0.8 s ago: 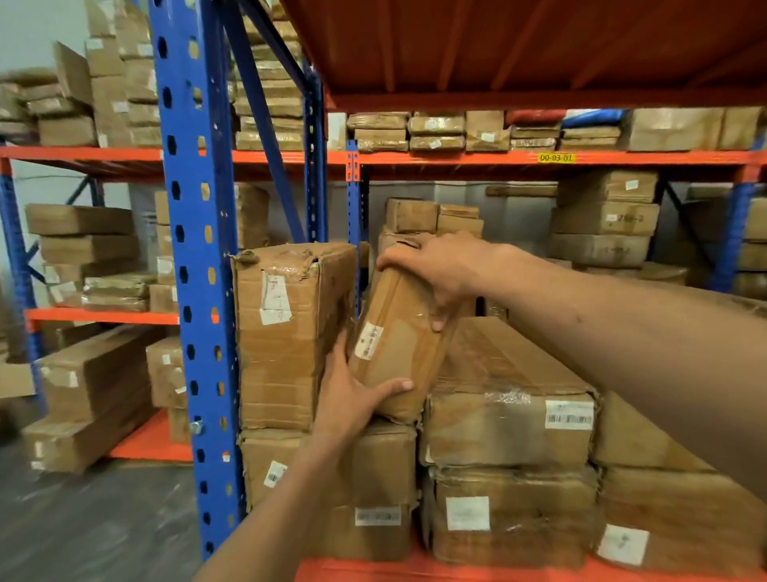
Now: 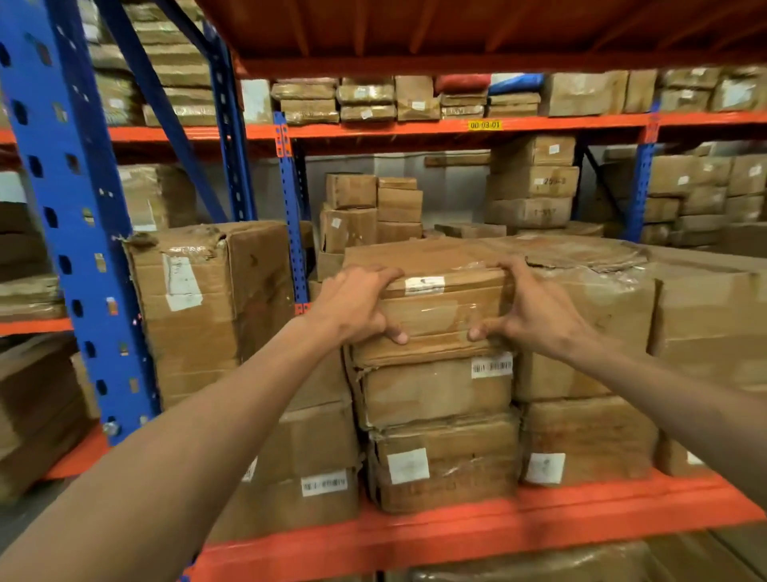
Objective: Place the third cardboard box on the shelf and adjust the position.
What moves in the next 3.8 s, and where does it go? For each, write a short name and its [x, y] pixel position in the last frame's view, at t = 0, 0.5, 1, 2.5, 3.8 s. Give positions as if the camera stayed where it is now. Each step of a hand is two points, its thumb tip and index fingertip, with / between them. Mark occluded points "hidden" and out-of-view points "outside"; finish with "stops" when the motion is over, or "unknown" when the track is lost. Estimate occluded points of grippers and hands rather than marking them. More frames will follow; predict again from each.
flat cardboard box with small barcode label: [428, 300] [422, 302] [388, 315] stops
cardboard box with torn white label: [210, 310] [210, 310] [210, 310] [258, 322] [263, 322]
left hand: [411, 339]/[405, 271] [408, 336]/[401, 268] [231, 327]/[121, 287] [272, 332]/[250, 285] [242, 406]/[228, 295]
right hand: [467, 342]/[487, 266] [468, 335]/[482, 266] [220, 277]/[197, 204] [271, 338]/[279, 278] [311, 343]/[262, 260]

